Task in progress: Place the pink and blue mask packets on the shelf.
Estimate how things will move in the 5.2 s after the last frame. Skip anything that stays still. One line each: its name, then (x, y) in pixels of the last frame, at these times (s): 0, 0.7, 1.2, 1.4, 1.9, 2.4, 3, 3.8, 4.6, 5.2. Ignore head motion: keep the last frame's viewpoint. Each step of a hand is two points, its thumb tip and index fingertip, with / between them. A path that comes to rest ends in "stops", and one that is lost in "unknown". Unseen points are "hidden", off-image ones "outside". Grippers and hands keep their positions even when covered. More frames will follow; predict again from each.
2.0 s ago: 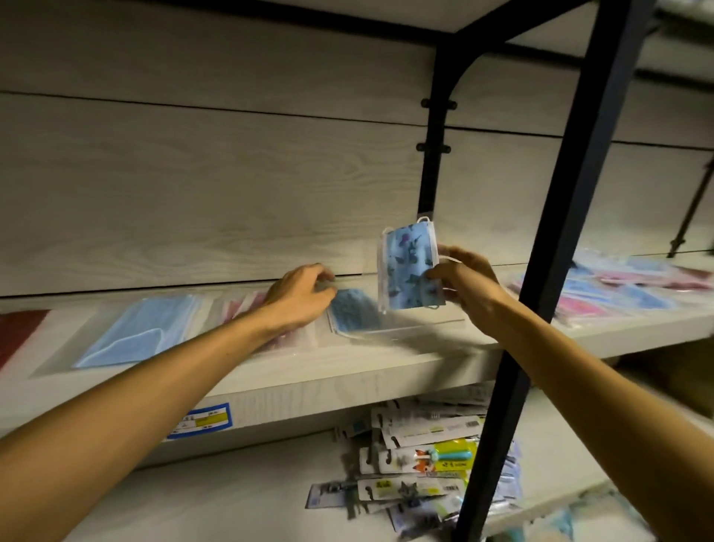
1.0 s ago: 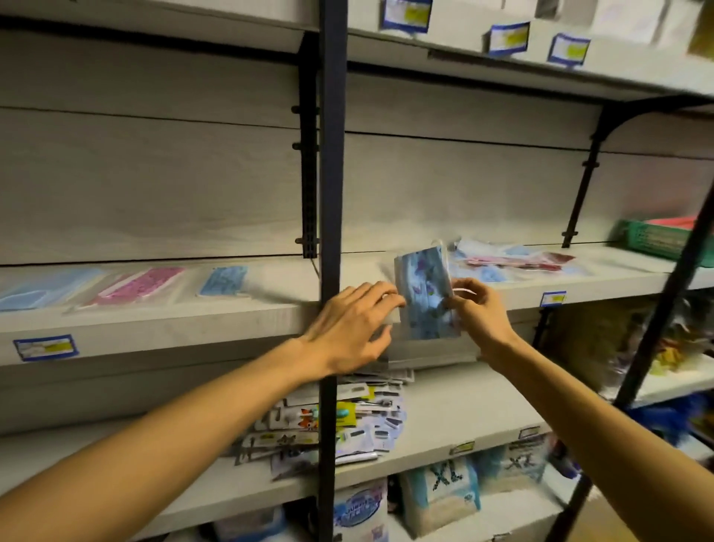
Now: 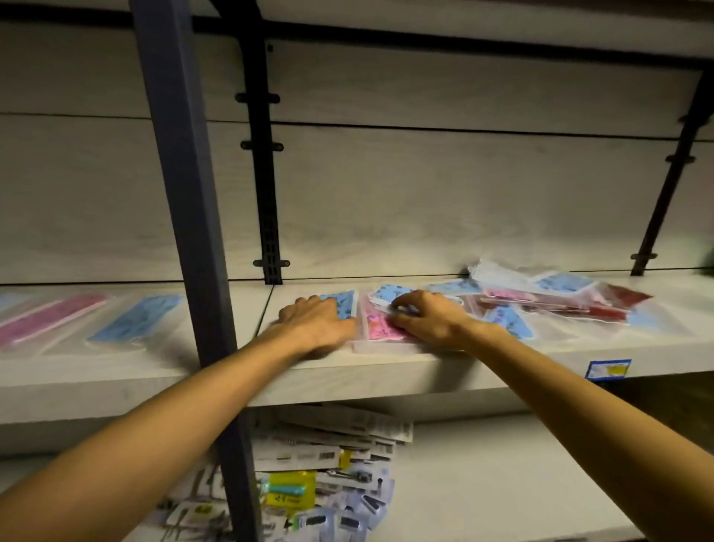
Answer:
blue patterned mask packet: (335, 306) (348, 301) stops
stack of pink patterned mask packets: (383, 324) (383, 324) (427, 313) (433, 311) (445, 316) (430, 308) (409, 275) (426, 298) (398, 294) (403, 296)
bunch of blue patterned mask packets: (396, 295) (396, 295) (396, 295) (396, 295) (396, 295) (396, 295) (438, 295) (454, 296) (449, 304) (443, 313)
left hand: (356, 320)/(337, 319) (394, 297)/(382, 288) (410, 283)/(415, 279) (415, 292)/(419, 274) (425, 296)/(421, 294) (417, 292)/(397, 272) (387, 252)/(384, 239) (410, 287)/(395, 265) (374, 286)/(368, 266) (385, 288)/(374, 268)
right hand: (385, 316)/(391, 311) (440, 310)/(440, 293) (428, 315)/(423, 293) (445, 311)/(438, 282) (457, 310)/(457, 291) (467, 299)/(468, 290) (467, 298)/(471, 290) (484, 304)/(486, 296) (485, 285)/(491, 302) (465, 302)/(482, 294)

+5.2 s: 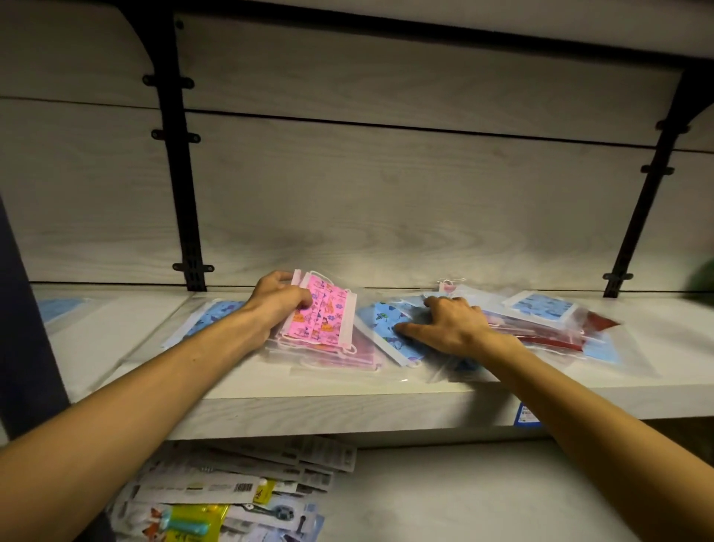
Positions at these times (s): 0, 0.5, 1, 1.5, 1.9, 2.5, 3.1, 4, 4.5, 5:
stack of pink patterned mask packets: (319, 313) (315, 316) (320, 315) (332, 306) (333, 295) (264, 264) outside outside outside outside
bunch of blue patterned mask packets: (396, 330) (393, 331) (401, 330) (407, 293) (435, 277) (466, 221) hidden outside outside outside
left hand: (306, 302)/(299, 278) (300, 306)/(285, 276) (307, 303)/(293, 274) (318, 304)/(319, 294) (317, 285)/(314, 272) (229, 261)/(241, 242) outside outside outside outside
right hand: (396, 322)/(423, 312) (381, 310)/(410, 315) (386, 318)/(409, 313) (401, 282)/(409, 292) (437, 271)/(431, 280) (471, 205)/(471, 222) outside (80, 254)/(69, 245) (56, 257)/(71, 253) outside

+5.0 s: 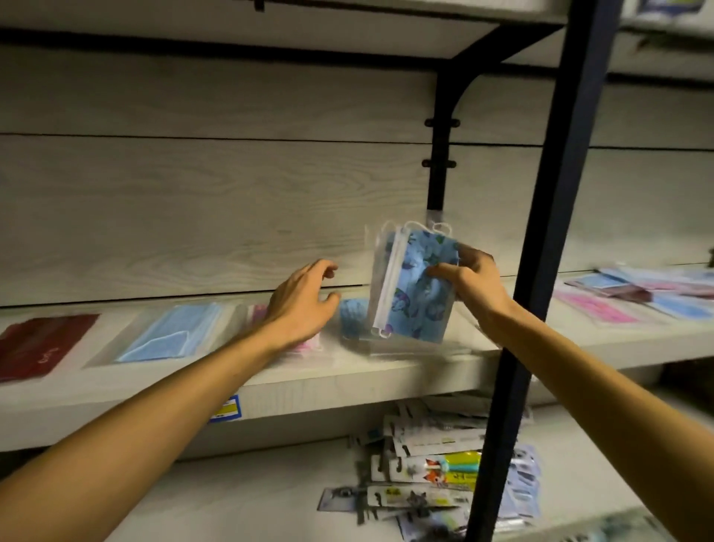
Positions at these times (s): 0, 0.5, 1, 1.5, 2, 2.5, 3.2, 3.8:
bunch of blue patterned mask packets: (416, 284) (652, 324) (655, 319) (535, 293) (509, 311) (495, 305) stops
pink patterned mask packet: (596, 306) (596, 306) (596, 306) (596, 306) (596, 306) (596, 306) (597, 304) (622, 290)
plain light blue mask packet: hidden hidden hidden hidden hidden hidden (618, 274) (706, 244)
left hand: (338, 291)/(336, 267) (549, 329)/(533, 327) (658, 346)/(635, 327) (539, 296)/(510, 285) (561, 285)/(533, 284) (586, 290)/(555, 277) (579, 295)/(548, 274) (598, 281)/(571, 265)
right hand: (430, 272)/(424, 257) (643, 306)/(626, 289) (652, 305)/(639, 284) (539, 288)/(533, 277) (587, 271)/(575, 264) (616, 294)/(623, 292) (587, 284)/(578, 285) (655, 247)/(654, 247)

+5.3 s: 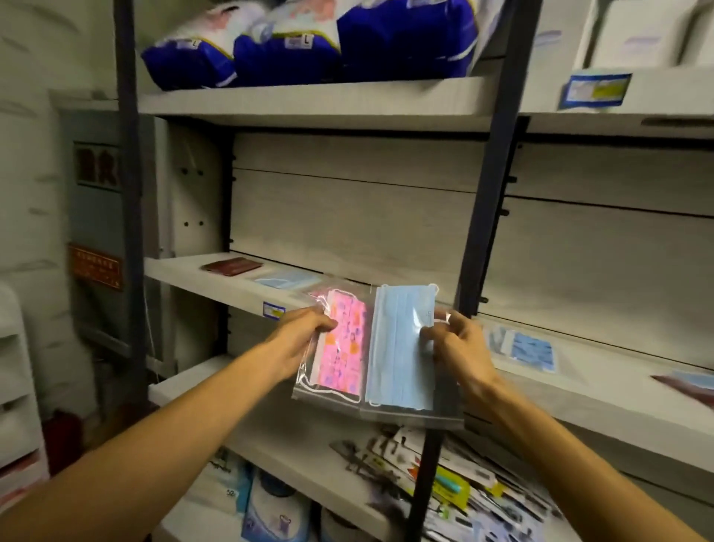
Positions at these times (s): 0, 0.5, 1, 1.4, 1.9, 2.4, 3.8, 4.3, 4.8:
pink patterned mask packet: (340, 342) (312, 281) (328, 279) (310, 280) stops
plain light blue mask packet: (402, 345) (374, 292) (386, 274) (333, 261) (294, 281) (280, 280) stops
left hand: (332, 330)/(338, 325) (307, 278)/(309, 273) (332, 278)/(335, 276) (304, 262)/(308, 267) (280, 258)/(279, 256) (311, 278)/(310, 274) outside outside outside
right hand: (424, 331)/(426, 313) (393, 277)/(389, 274) (404, 258)/(396, 259) (352, 253)/(348, 251) (303, 270)/(321, 266) (333, 295)/(350, 280) outside outside outside

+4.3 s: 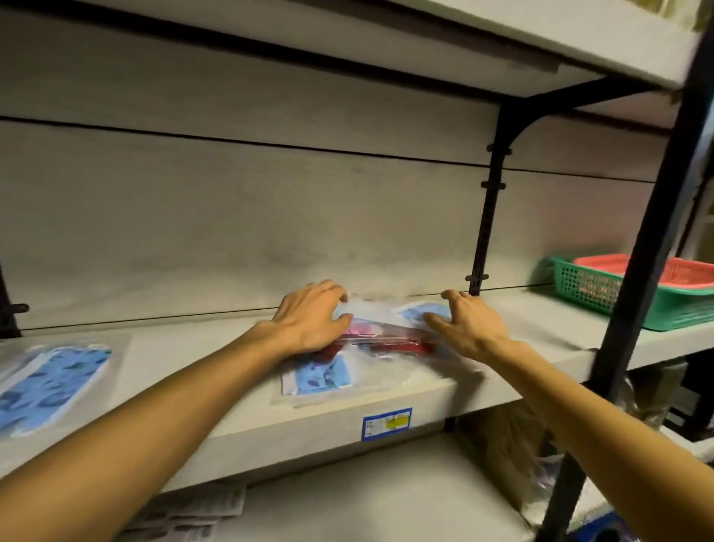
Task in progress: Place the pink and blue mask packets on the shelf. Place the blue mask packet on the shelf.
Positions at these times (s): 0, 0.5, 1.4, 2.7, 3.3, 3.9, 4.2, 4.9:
plain light blue mask packet: (371, 312) (367, 321) (306, 278) outside outside outside outside outside
blue patterned mask packet: (426, 313) (425, 315) (411, 275) outside outside outside outside hidden
left hand: (351, 314)/(346, 298) (388, 321)/(378, 303) (330, 284)/(318, 278) unknown
right hand: (426, 313)/(444, 298) (428, 314)/(448, 310) (425, 277)/(424, 253) outside outside outside outside outside

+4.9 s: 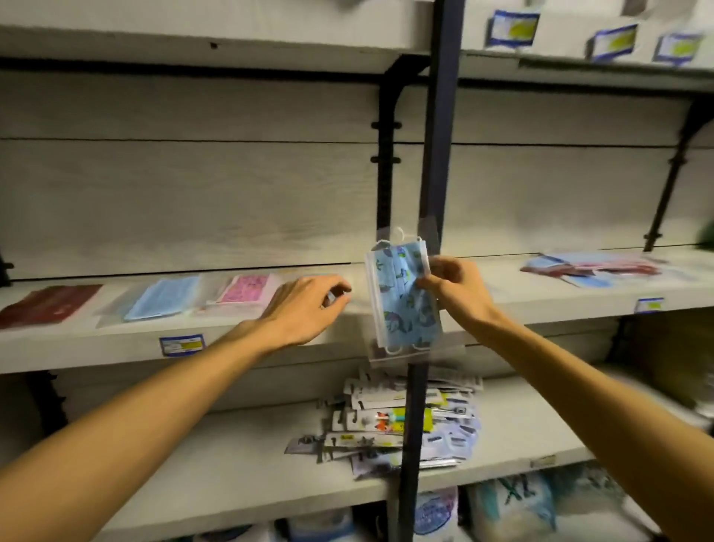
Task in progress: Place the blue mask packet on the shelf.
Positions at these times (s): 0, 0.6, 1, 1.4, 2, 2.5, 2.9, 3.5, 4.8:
blue patterned mask packet: (404, 295) (530, 304) (484, 273) (460, 278) (462, 278) (462, 278) (462, 278) (462, 278) hidden
pink patterned mask packet: (578, 265) (578, 265) (578, 265) (578, 265) (578, 265) (578, 265) (579, 260) (570, 233) (415, 347)
plain light blue mask packet: hidden hidden (582, 256) (582, 256) (582, 256) (593, 240) (605, 231) (627, 214) (491, 325)
left hand: (347, 294)/(349, 285) (495, 308)/(490, 300) (466, 261)/(457, 259) (448, 267)/(439, 262) (554, 253)/(537, 248) (555, 255)/(542, 258) (576, 261)/(564, 260) (570, 242)/(556, 241) (408, 353)/(400, 348)
right hand: (420, 280)/(410, 275) (543, 296)/(544, 293) (487, 271)/(487, 264) (513, 252)/(509, 248) (607, 262)/(598, 249) (619, 240)/(625, 254) (626, 234)/(630, 250) (644, 220)/(646, 219) (525, 311)/(518, 299)

